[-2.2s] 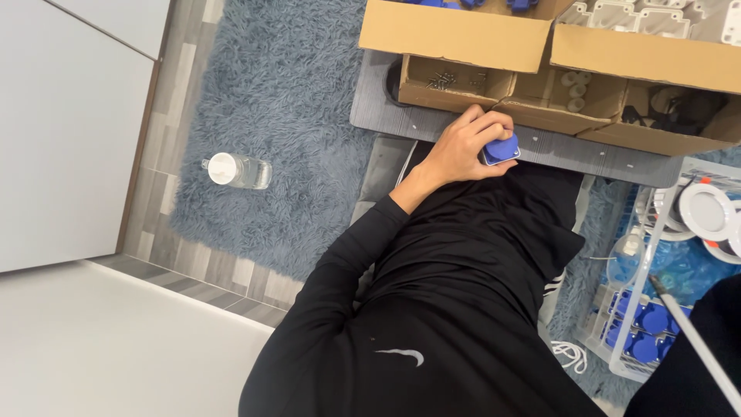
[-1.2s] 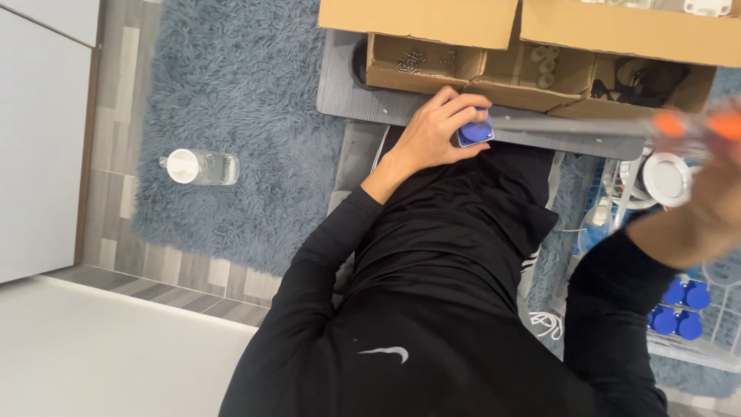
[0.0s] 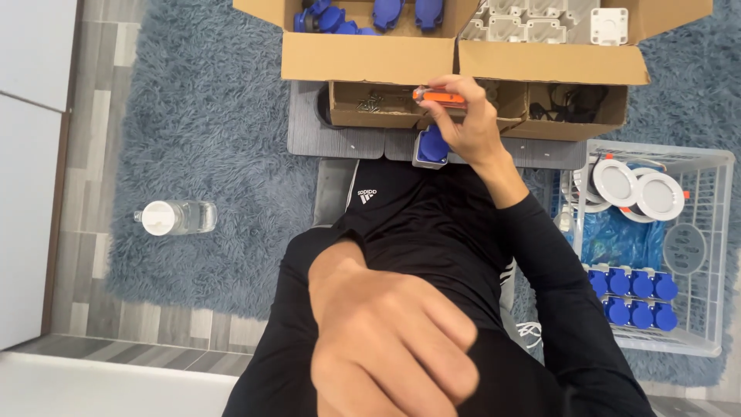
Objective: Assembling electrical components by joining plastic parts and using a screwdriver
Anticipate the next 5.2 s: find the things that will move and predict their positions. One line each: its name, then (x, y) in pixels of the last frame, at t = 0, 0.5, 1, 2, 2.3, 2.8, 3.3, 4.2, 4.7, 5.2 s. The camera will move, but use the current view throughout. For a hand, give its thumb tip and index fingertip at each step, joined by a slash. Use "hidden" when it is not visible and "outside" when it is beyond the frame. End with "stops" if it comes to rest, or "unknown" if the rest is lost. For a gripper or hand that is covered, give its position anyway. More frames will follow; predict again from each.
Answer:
orange-handled screwdriver: (426, 96) (431, 95) (428, 98) (433, 98) (468, 91) (513, 78) (507, 82) (521, 77) (530, 79) (532, 84)
left hand: (452, 363)/(469, 322) (456, 378)/(478, 342) (455, 389)/(483, 363) (410, 405)/(448, 405) (397, 157)/(390, 143) (397, 92)/(397, 60) (393, 86)/(401, 74) (383, 85)/(384, 81) (397, 86)/(390, 76) (399, 90)/(392, 79)
right hand: (424, 103)/(450, 86) (431, 101)/(461, 85) (431, 104)/(461, 87) (435, 98)/(468, 85) (481, 91)/(522, 81) (544, 71)/(586, 69) (533, 75)/(577, 70) (559, 74)/(600, 69) (580, 80)/(619, 68) (577, 86)/(621, 71)

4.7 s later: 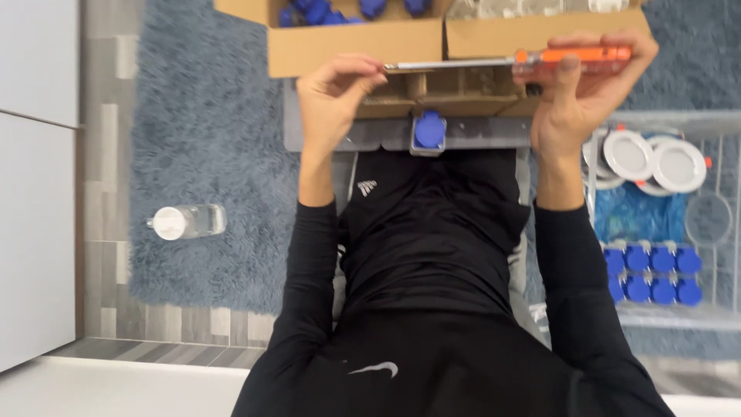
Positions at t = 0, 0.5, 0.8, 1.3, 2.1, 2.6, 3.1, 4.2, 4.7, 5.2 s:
orange-handled screwdriver: (519, 60) (522, 65) (526, 68) (535, 86) (538, 106) (527, 104) (519, 102) (502, 105) (499, 117) (496, 108)
small metal screw: (384, 67) (386, 74) (389, 77) (402, 92) (456, 146) stops
left hand: (383, 80)/(375, 71) (386, 84)/(377, 74) (387, 85)/(379, 75) (397, 100)/(394, 90) (407, 154)/(436, 137) (437, 168)/(441, 124) (437, 153)/(438, 114) (444, 154)/(447, 120) stops
right hand: (571, 57)/(613, 41) (569, 64)/(615, 44) (571, 74)/(623, 43) (560, 91)/(632, 69) (543, 104)/(614, 52) (534, 102)/(595, 48) (517, 97)/(571, 48) (482, 95)/(518, 83) (517, 121)/(518, 69) (470, 100)/(508, 61)

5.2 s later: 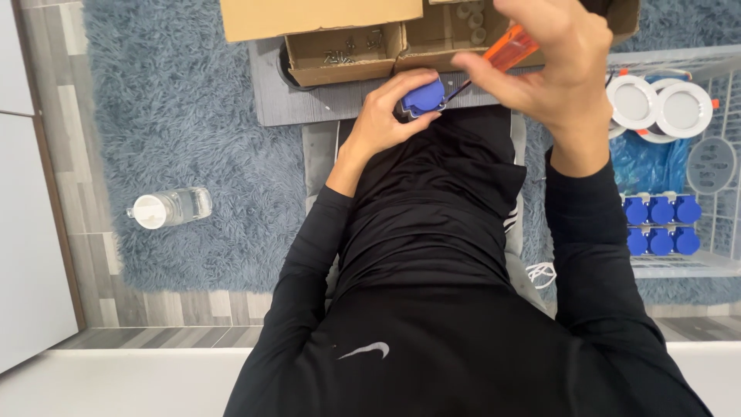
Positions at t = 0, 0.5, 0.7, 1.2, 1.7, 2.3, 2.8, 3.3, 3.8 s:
orange-handled screwdriver: (491, 60) (482, 68) (486, 64) (474, 87) (481, 62) (474, 69) (471, 81) (484, 61) (475, 82)
small metal screw: (443, 103) (436, 111) (439, 110) (436, 114) (437, 112) (434, 114) stops
right hand: (461, 53)/(504, 0) (482, 82)/(493, 6) (462, 60)/outside (491, 97)/(478, 36) (453, 49)/outside (469, 81)/(476, 16) (483, 93)/(461, 32) (458, 52)/outside (496, 91)/(475, 16)

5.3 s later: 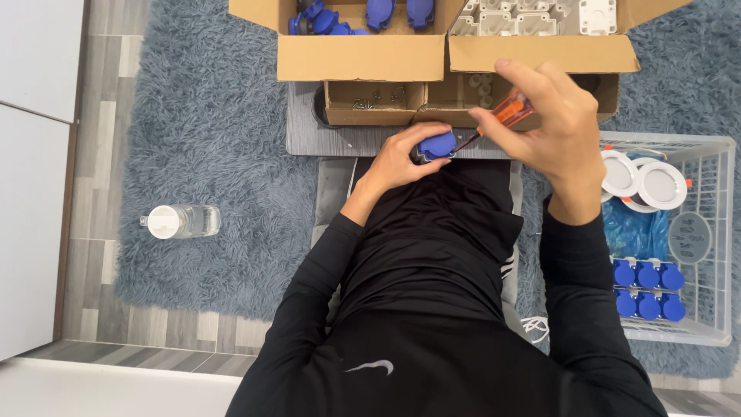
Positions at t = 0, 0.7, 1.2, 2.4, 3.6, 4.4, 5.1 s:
orange-handled screwdriver: (494, 118) (491, 120) (485, 133) (493, 119) (467, 98) (442, 91) (437, 94)
right hand: (478, 110)/(499, 63) (480, 121)/(491, 77) (511, 143)/(483, 97) (478, 115)/(497, 69) (481, 97)/(515, 64) (452, 91)/(476, 67) (441, 96)/(461, 71)

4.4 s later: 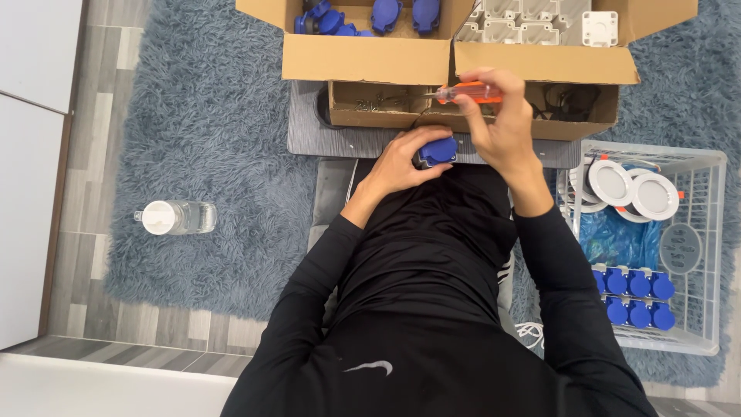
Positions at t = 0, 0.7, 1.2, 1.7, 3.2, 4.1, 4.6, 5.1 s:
orange-handled screwdriver: (449, 95) (443, 98) (448, 100) (462, 92) (507, 77) (506, 76) (518, 89) (523, 114)
small metal screw: hidden hidden hidden (394, 106) (392, 92) (384, 91) (410, 127) (441, 154)
left hand: (446, 169)/(448, 134) (436, 177)/(437, 133) (439, 177)/(432, 137) (454, 174)/(412, 136) (385, 100)/(387, 95) (381, 100)/(369, 94) (409, 140)/(400, 121) (425, 170)/(435, 136)
right hand: (459, 96)/(484, 73) (447, 100)/(469, 77) (456, 98)/(479, 76) (481, 87)/(507, 66) (555, 64)/(587, 48) (559, 70)/(598, 45) (552, 76)/(622, 24) (542, 97)/(604, 46)

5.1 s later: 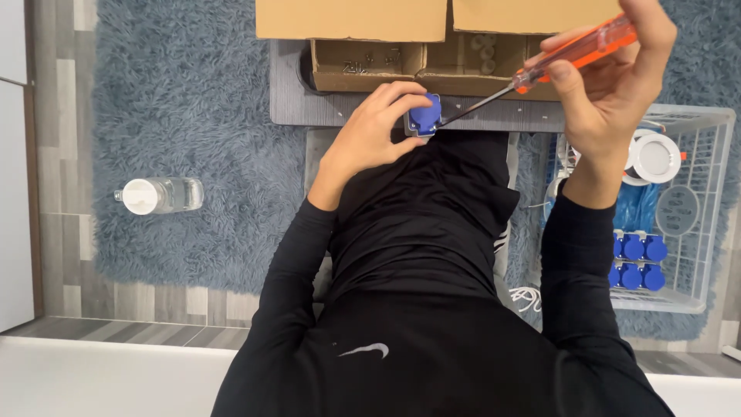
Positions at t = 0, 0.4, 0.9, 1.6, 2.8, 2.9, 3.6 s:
orange-handled screwdriver: (528, 79) (527, 77) (501, 78) (495, 88) (491, 96) (489, 93) (488, 100)
left hand: (419, 143)/(429, 105) (432, 142)/(433, 106) (431, 141)/(431, 107) (436, 146)/(435, 110) stops
right hand: (551, 58)/outside (548, 52)/outside (522, 81)/(553, 4) (488, 81)/(509, 5) (495, 101)/(499, 38) (487, 93)/(501, 33) (506, 98)/(503, 26)

